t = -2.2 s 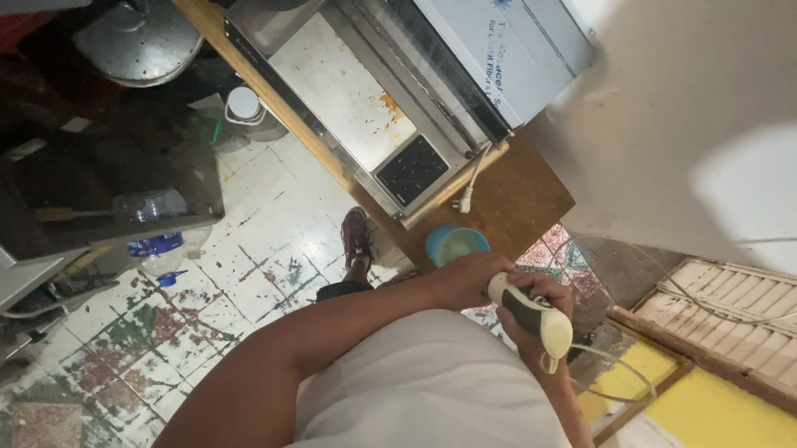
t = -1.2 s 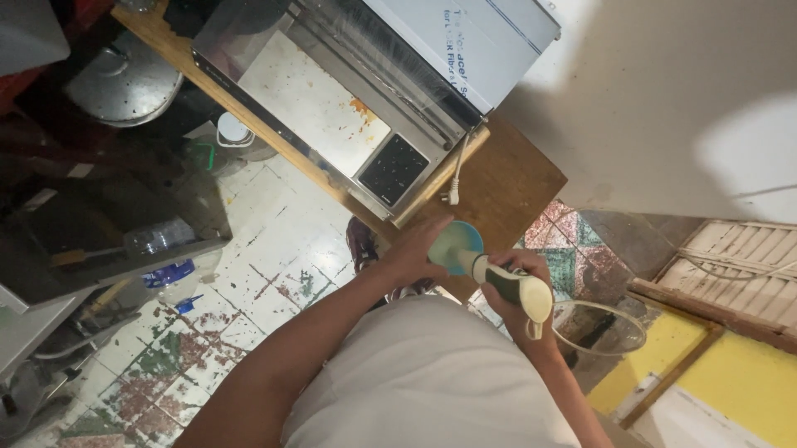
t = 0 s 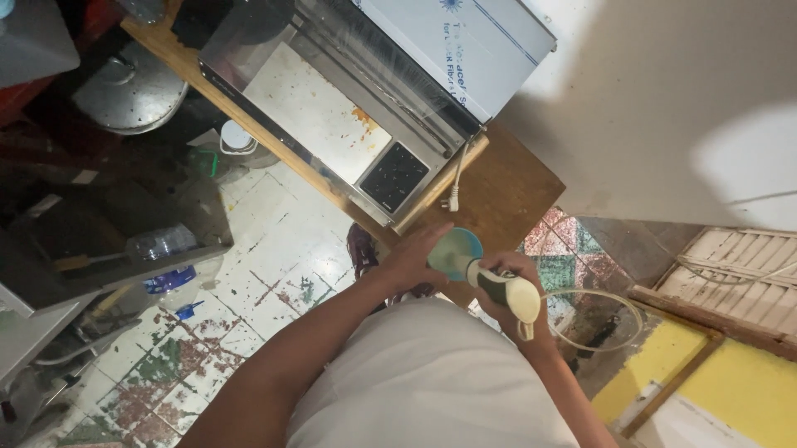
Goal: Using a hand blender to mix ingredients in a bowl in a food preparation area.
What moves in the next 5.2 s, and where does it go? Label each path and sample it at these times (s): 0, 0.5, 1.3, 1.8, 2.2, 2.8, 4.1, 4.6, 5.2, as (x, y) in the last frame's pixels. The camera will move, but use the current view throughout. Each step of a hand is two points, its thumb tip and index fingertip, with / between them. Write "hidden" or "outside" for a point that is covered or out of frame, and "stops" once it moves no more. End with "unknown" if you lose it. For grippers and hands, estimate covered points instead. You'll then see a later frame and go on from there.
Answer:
cream and dark green hand blender: (499, 285) (511, 288) (502, 281) (510, 268) (514, 278) (511, 285) (505, 288) (510, 279) (508, 286)
right hand: (475, 282)/(499, 269) (482, 286)/(518, 277) (474, 280)/(503, 267) (480, 265)/(508, 253) (483, 277)/(513, 262) (485, 282)/(516, 270) (474, 286)/(505, 272) (479, 271)/(509, 261) (478, 282)/(507, 270)

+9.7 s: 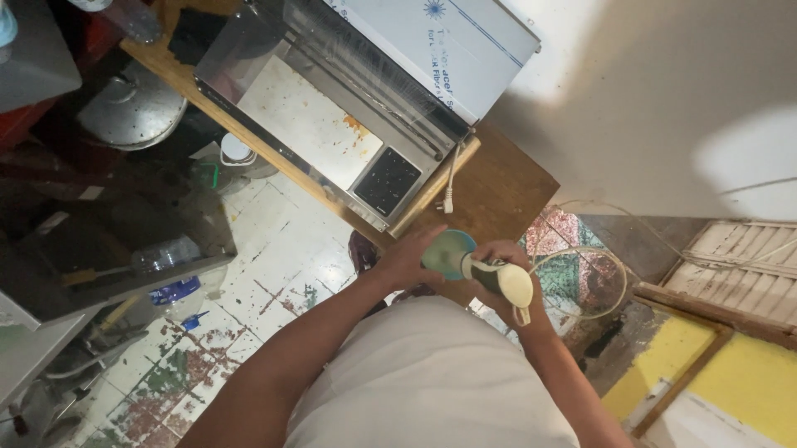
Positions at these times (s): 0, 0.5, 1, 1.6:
cream and dark green hand blender: (493, 276) (510, 277) (518, 273) (507, 285)
right hand: (466, 273)/(485, 258) (478, 275)/(507, 262) (490, 271)/(517, 258) (479, 285)/(508, 271)

